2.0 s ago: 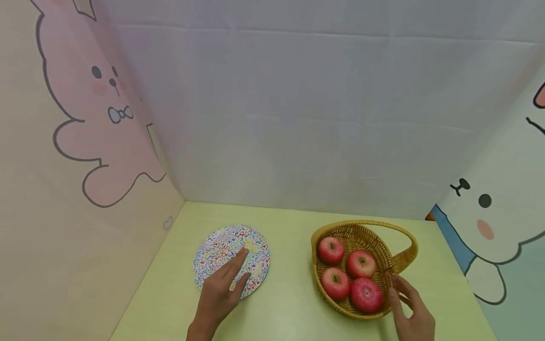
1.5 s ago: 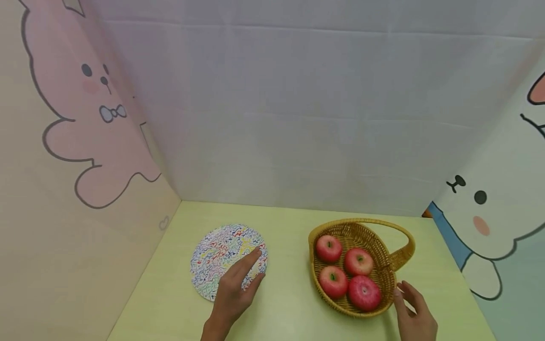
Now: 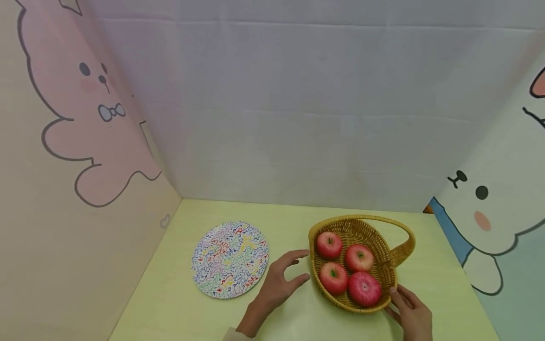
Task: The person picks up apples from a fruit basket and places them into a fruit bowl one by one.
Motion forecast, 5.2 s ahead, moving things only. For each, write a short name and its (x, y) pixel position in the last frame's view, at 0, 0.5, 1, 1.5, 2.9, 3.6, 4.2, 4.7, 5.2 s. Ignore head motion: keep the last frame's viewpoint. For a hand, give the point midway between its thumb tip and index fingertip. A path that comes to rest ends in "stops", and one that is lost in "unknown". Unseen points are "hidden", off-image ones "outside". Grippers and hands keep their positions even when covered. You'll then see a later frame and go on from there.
red apple with green stem: (334, 278) (334, 278) (334, 278) (334, 278) (339, 277) (340, 271) (330, 270) (316, 269) (297, 262)
left hand: (307, 265) (323, 270) (335, 268) (340, 272) (337, 281) (340, 270) (332, 269) (318, 268) (299, 262)

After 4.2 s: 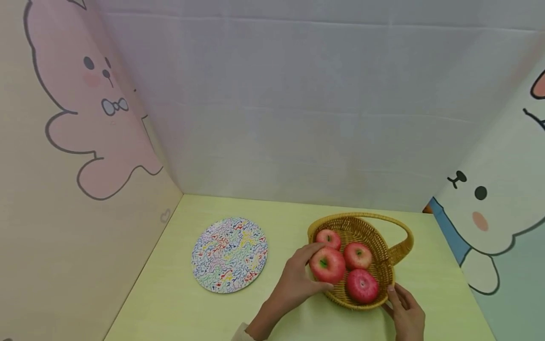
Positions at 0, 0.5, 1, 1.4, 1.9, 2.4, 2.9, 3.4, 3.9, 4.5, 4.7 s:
red apple with green stem: (328, 266) (314, 265) (296, 258) (278, 253) (262, 244) (247, 243) (233, 240) (224, 237) (218, 236) stops
left hand: (330, 265) (316, 264) (297, 258) (280, 253) (262, 244) (246, 242) (232, 239) (223, 235) (216, 235) stops

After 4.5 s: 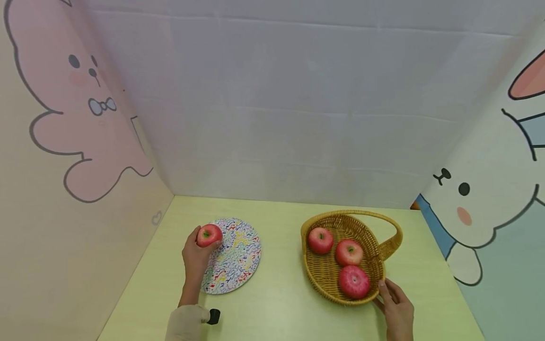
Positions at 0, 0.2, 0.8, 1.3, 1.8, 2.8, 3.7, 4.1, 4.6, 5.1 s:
left hand: (207, 234) (208, 234) (207, 235) (207, 235) (205, 235) (217, 241) (261, 250) (274, 255) (293, 262) (310, 265)

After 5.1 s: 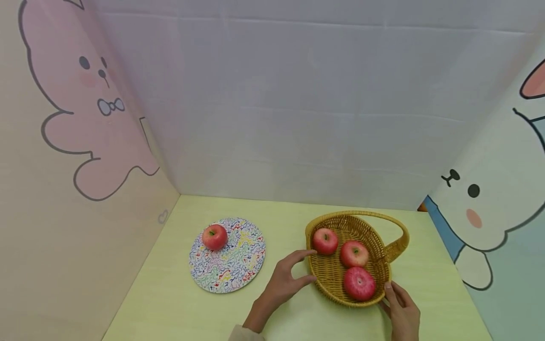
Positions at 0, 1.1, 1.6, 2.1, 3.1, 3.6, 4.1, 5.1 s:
deep pinkish-red apple: (359, 283) (359, 283) (359, 283) (360, 283) (363, 282) (363, 283) (362, 281) (354, 273)
left hand: (315, 266) (352, 279) (357, 281) (360, 283) (366, 280) (366, 280) (366, 278) (355, 272)

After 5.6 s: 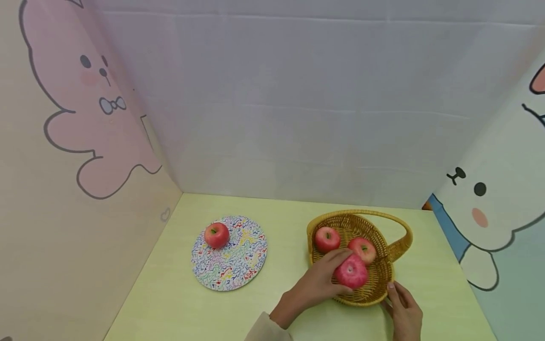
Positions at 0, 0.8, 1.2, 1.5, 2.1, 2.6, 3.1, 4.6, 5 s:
deep pinkish-red apple: (351, 271) (341, 272) (332, 273) (320, 270) (301, 259) (282, 247) (268, 240) (248, 231) (246, 232)
left hand: (352, 270) (342, 272) (332, 271) (319, 270) (300, 258) (282, 247) (267, 241) (246, 230) (245, 231)

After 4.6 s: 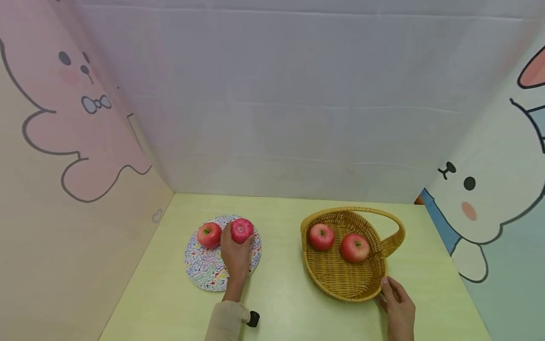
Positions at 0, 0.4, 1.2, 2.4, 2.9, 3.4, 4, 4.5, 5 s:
left hand: (240, 229) (239, 230) (236, 231) (240, 234) (243, 233) (243, 234) (266, 242) (289, 251) (311, 260)

